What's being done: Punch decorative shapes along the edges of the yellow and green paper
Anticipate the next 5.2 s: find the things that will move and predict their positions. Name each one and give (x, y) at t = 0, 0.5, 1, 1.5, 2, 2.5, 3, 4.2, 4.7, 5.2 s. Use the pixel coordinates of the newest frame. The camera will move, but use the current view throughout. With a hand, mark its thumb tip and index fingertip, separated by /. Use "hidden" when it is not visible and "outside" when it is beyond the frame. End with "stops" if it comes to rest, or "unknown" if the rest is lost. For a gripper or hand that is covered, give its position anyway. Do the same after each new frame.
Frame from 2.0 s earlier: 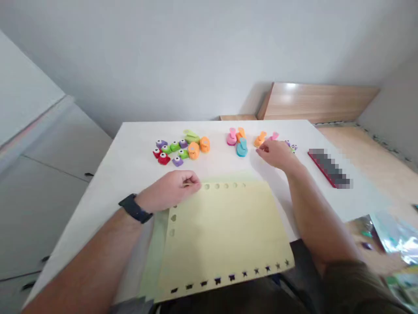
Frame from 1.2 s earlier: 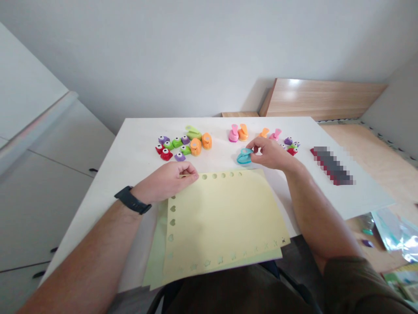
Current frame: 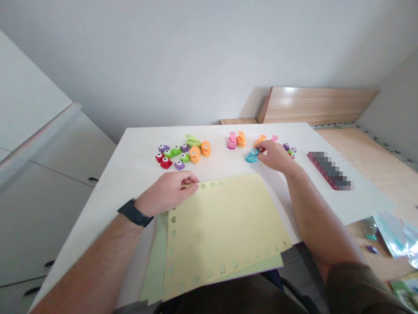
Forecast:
yellow paper sheet with punched edges: (223, 225) (223, 226) (224, 229) (225, 229) (223, 229) (220, 232) stops
orange lever craft punch: (240, 140) (240, 140) (240, 140) (244, 141) (244, 169) (241, 173) stops
right hand: (261, 154)/(255, 151) (264, 146)/(257, 144) (244, 140)/(248, 139) (251, 142)/(252, 142) (251, 166)/(243, 166) (250, 170)/(239, 168) (246, 177)/(239, 168) (254, 172)/(243, 176) stops

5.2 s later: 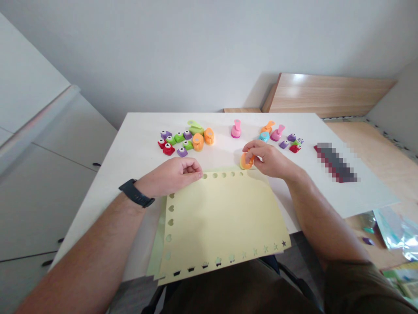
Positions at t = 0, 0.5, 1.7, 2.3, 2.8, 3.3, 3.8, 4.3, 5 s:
right hand: (258, 160)/(248, 165) (258, 160)/(249, 166) (258, 167)/(247, 173) (252, 155)/(251, 156) (249, 156)/(258, 161) (247, 157)/(260, 162) (245, 159)/(255, 163) stops

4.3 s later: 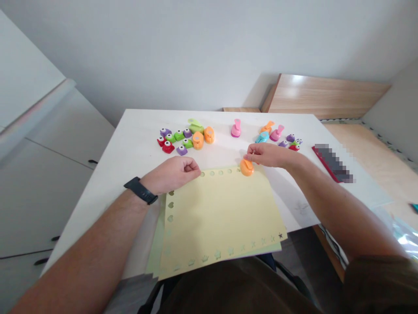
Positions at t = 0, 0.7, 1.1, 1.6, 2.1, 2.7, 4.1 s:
yellow paper sheet with punched edges: (220, 214) (219, 214) (219, 213) (220, 214) (220, 214) (219, 224) (219, 224)
orange lever craft punch: (246, 167) (246, 167) (245, 167) (246, 166) (248, 160) (249, 153) (256, 144)
right hand: (244, 159)/(252, 161) (246, 157)/(252, 160) (244, 157)/(251, 161) (248, 158)/(254, 159) (250, 155)/(253, 150) (253, 145)/(258, 143) (264, 141)/(260, 139)

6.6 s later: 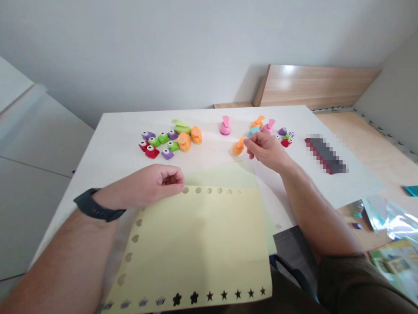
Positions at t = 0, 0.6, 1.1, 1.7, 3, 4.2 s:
yellow paper sheet with punched edges: (196, 243) (188, 240) (189, 247) (188, 248) (207, 222) (213, 215)
left hand: (186, 186)/(179, 191) (173, 190)/(163, 193) (173, 219)/(170, 219) (176, 236)/(176, 239) (185, 179)/(179, 184) (188, 182)/(187, 181)
right hand: (246, 140)/(249, 148) (245, 158)/(239, 170) (251, 154)/(241, 175) (248, 163)/(240, 186) (240, 146)/(242, 138) unknown

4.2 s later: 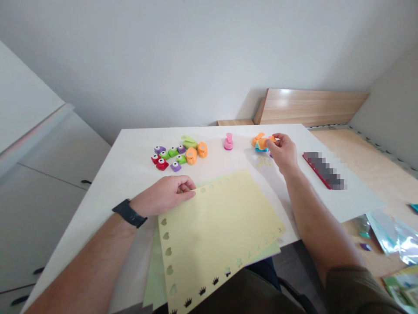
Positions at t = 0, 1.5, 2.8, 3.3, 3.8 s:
pink lever craft punch: (229, 142) (229, 142) (239, 166) (238, 164) (237, 163)

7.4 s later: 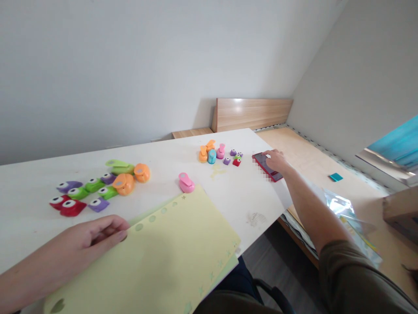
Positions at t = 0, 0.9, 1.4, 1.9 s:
right hand: (268, 160)/(263, 155) (268, 156)/(263, 149) (226, 164)/(215, 155) (181, 185)/(179, 178)

